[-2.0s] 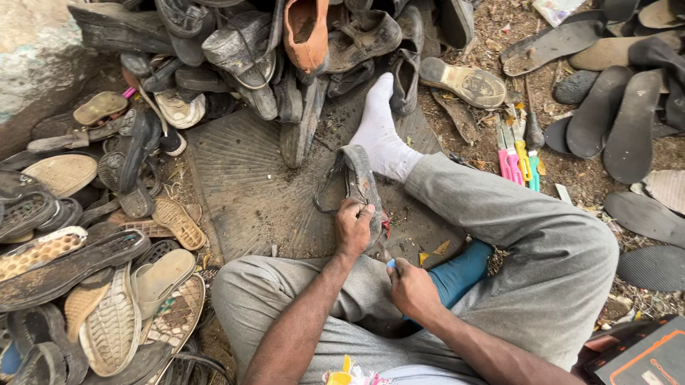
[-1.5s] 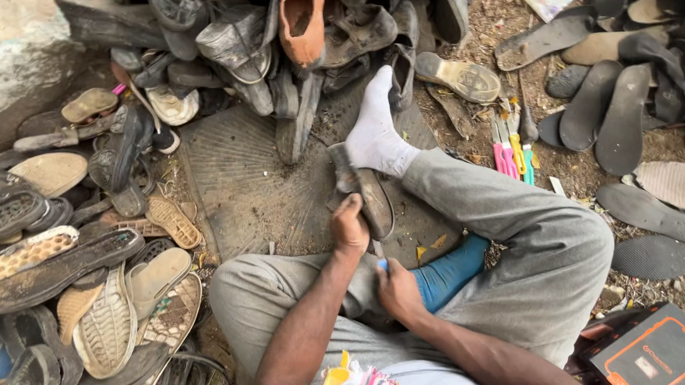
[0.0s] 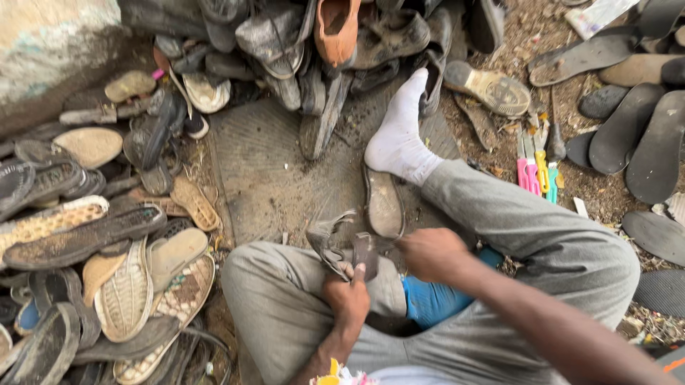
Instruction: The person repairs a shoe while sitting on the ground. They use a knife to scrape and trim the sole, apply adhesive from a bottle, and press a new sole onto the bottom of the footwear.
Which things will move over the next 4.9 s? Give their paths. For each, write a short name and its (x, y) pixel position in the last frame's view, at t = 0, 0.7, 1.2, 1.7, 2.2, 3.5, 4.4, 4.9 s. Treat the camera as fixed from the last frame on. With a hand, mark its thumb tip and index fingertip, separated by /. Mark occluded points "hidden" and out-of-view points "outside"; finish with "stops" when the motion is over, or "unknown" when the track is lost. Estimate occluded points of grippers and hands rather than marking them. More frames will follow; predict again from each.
blue-handled knife: hidden (421, 232) (410, 238) (410, 219) (421, 203) (428, 140) (375, 214) (354, 193)
dusty grey shoe upper: (340, 244) (376, 195) (370, 196) (277, 192) hidden hidden hidden hidden
dusty black shoe upper: (433, 70) (433, 70) (433, 70) (433, 70) (433, 70) (388, 133) (328, 200) (332, 183)
dusty buckled sandal: (390, 37) (390, 37) (390, 37) (390, 37) (390, 37) (378, 60) (377, 78) (377, 78)
left hand: (362, 266)/(356, 277) (390, 225)/(371, 202) (391, 240)/(366, 200) (296, 216)/(278, 215) (425, 159)/(424, 140) (338, 178)/(335, 177) (347, 211)/(335, 194) (339, 208)/(330, 209)
right hand: (414, 255)/(409, 251) (438, 248)/(432, 236) (423, 247)/(415, 237) (419, 230)/(410, 219) (426, 218)/(418, 212) (413, 153)/(423, 167) (387, 230)/(389, 229) (371, 212)/(367, 197)

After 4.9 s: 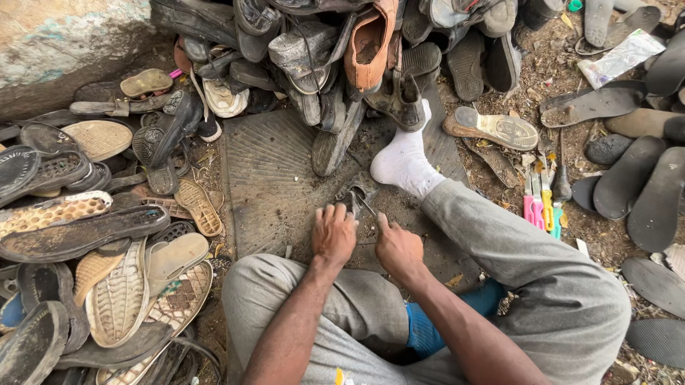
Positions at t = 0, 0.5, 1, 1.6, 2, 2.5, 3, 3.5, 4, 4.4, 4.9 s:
blue-handled knife: (371, 211) (382, 234) (374, 234) (370, 239) (371, 272) (411, 274) (415, 265) (418, 281) (399, 292) (412, 288) (425, 256)
dusty black shoe upper: (354, 200) (364, 200) (365, 198) (369, 202) (370, 205) (408, 208) (410, 209) (413, 209) (409, 204) (394, 200) (371, 197)
left hand: (353, 223)/(344, 223) (361, 221)/(354, 226) (362, 222)/(357, 229) (362, 222)/(359, 228) (371, 218)/(367, 223) (411, 219)/(412, 225) (420, 257)/(409, 245) (427, 254)/(418, 250) (442, 231)/(442, 230) (435, 252)/(427, 244) (420, 221)/(408, 219)
right hand: (386, 232)/(383, 216) (388, 243)/(384, 240) (380, 243)/(377, 242) (369, 237)/(368, 233) (374, 277)/(375, 268) (408, 274)/(406, 271) (414, 268)/(413, 261) (415, 287)/(415, 279) (399, 304)/(395, 300) (412, 294)/(406, 290) (425, 265)/(420, 258)

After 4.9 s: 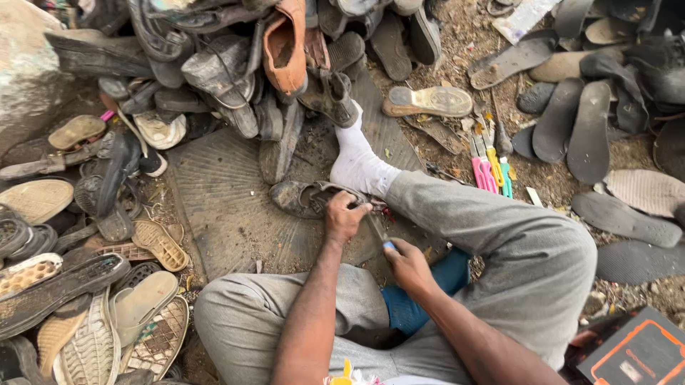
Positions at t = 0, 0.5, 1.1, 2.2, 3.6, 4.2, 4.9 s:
blue-handled knife: (384, 240) (362, 243) (375, 248) (354, 230) (373, 243) (481, 43) (386, 243)
dusty black shoe upper: (311, 199) (308, 198) (302, 220) (318, 193) (314, 217) (312, 226) (329, 198)
dark brown insole: hidden hidden hidden hidden hidden (415, 83) (588, 68)
left hand: (371, 208)/(360, 209) (363, 197)/(350, 201) (355, 213)/(343, 206) (330, 180)/(324, 195) (315, 224)/(319, 229) (311, 228)/(315, 231) (348, 213)/(322, 191)
right hand: (386, 248)/(381, 242) (362, 250)/(360, 243) (375, 251)/(376, 248) (350, 234)/(352, 225) (373, 253)/(372, 247) (476, 77)/(487, 72) (398, 258)/(394, 241)

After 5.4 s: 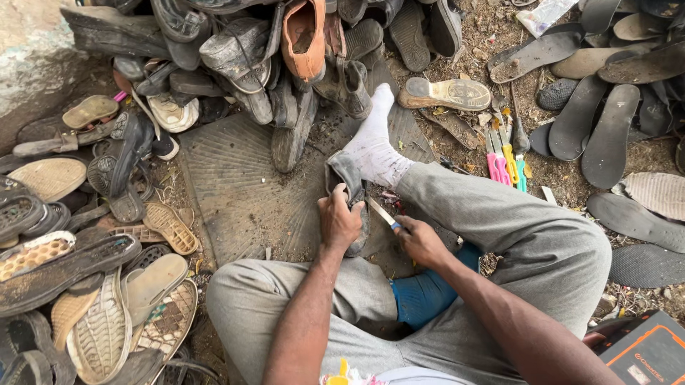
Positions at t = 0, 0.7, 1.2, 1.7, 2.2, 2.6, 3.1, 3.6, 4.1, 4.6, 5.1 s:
blue-handled knife: (389, 219) (379, 257) (365, 269) (367, 277) (336, 199) (354, 242) (372, 259) (389, 232) (405, 213) (366, 90) (385, 219)
dusty black shoe upper: (348, 190) (345, 191) (353, 203) (310, 194) (308, 199) (297, 213) (229, 264) hidden hidden hidden hidden
dark ribbed shoe sole: hidden hidden hidden (343, 213) (343, 213) (343, 213) (343, 213) (322, 234) (310, 246) hidden hidden
dusty buckled sandal: (347, 88) (347, 88) (347, 88) (347, 88) (347, 88) (347, 88) (347, 88) (347, 88) (347, 88) (334, 95) (317, 205)
left hand: (362, 202)/(344, 182) (359, 200)/(343, 186) (351, 191)/(334, 184) (329, 217)/(299, 195) (315, 226)/(311, 235) (308, 233)/(305, 244) (252, 260)/(263, 281) (378, 174)/(353, 162) (289, 263)/(300, 261) (287, 195)/(296, 196) (314, 217)/(310, 218)
right hand: (396, 228)/(395, 218) (384, 262)/(384, 263) (361, 278)/(360, 274) (364, 283)/(365, 269) (345, 211)/(341, 204) (371, 253)/(360, 243) (390, 278)/(370, 257) (395, 243)/(392, 227) (410, 230)/(408, 212) (340, 101)/(350, 116) (372, 218)/(366, 233)

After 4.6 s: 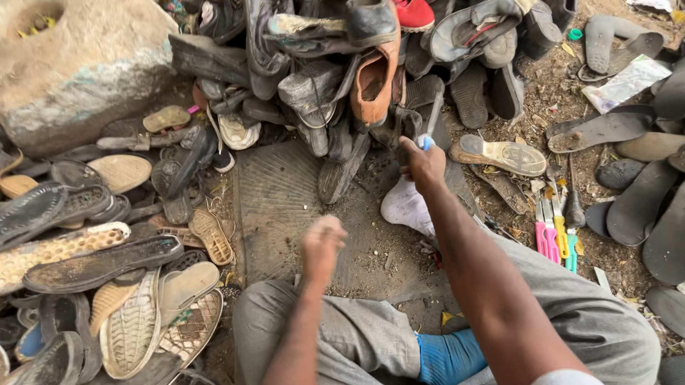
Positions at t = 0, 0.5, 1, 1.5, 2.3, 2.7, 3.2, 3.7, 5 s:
blue-handled knife: (429, 130) (426, 261) (409, 247) (392, 248) (386, 239) (380, 248) (381, 253) (395, 279) (434, 286)
dusty buckled sandal: (401, 134) (361, 234) (368, 223) (370, 227) (373, 225) (374, 223) (381, 222) (388, 233) (425, 233)
left hand: (335, 219)/(343, 222) (353, 243)/(348, 243) (364, 247)/(362, 235) (371, 242)/(360, 231) (374, 239)/(363, 239) (376, 237)/(364, 234) (378, 235)/(367, 235) (379, 237)/(376, 234) (445, 263)/(443, 257)
right hand: (401, 137)/(408, 152) (414, 259)/(404, 271) (413, 263)/(411, 275) (399, 257)/(395, 253) (394, 241)/(391, 241) (381, 256)/(381, 262) (382, 256)/(378, 258) (396, 294)/(396, 288) (426, 290)/(419, 296)

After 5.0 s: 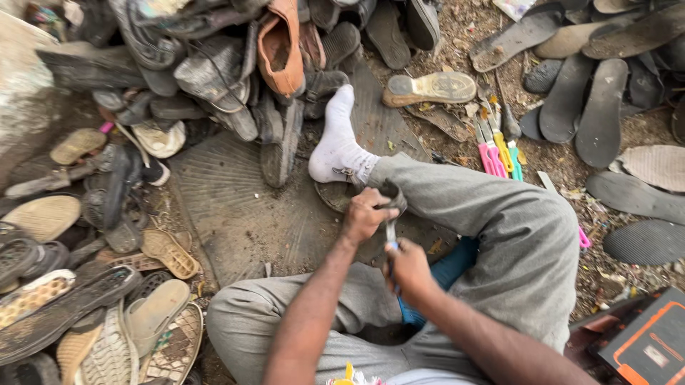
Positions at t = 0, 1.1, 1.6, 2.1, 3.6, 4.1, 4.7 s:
blue-handled knife: (392, 242) (383, 255) (367, 203) (367, 229) (373, 229) (376, 253) (367, 270)
dusty buckled sandal: (362, 195) (365, 202) (340, 229) (339, 229) (341, 214) (341, 209) (322, 214)
left hand: (397, 217)/(393, 212) (371, 221)/(370, 216) (349, 204)/(343, 202) (349, 203)/(345, 213) (346, 204)/(345, 202) (342, 196)/(341, 198) (305, 206)/(306, 203)
right hand: (385, 248)/(381, 255) (379, 261)/(377, 265) (364, 215)/(361, 206) (368, 236)/(365, 227) (375, 234)/(375, 228) (374, 265)/(376, 255) (366, 285)/(370, 269)

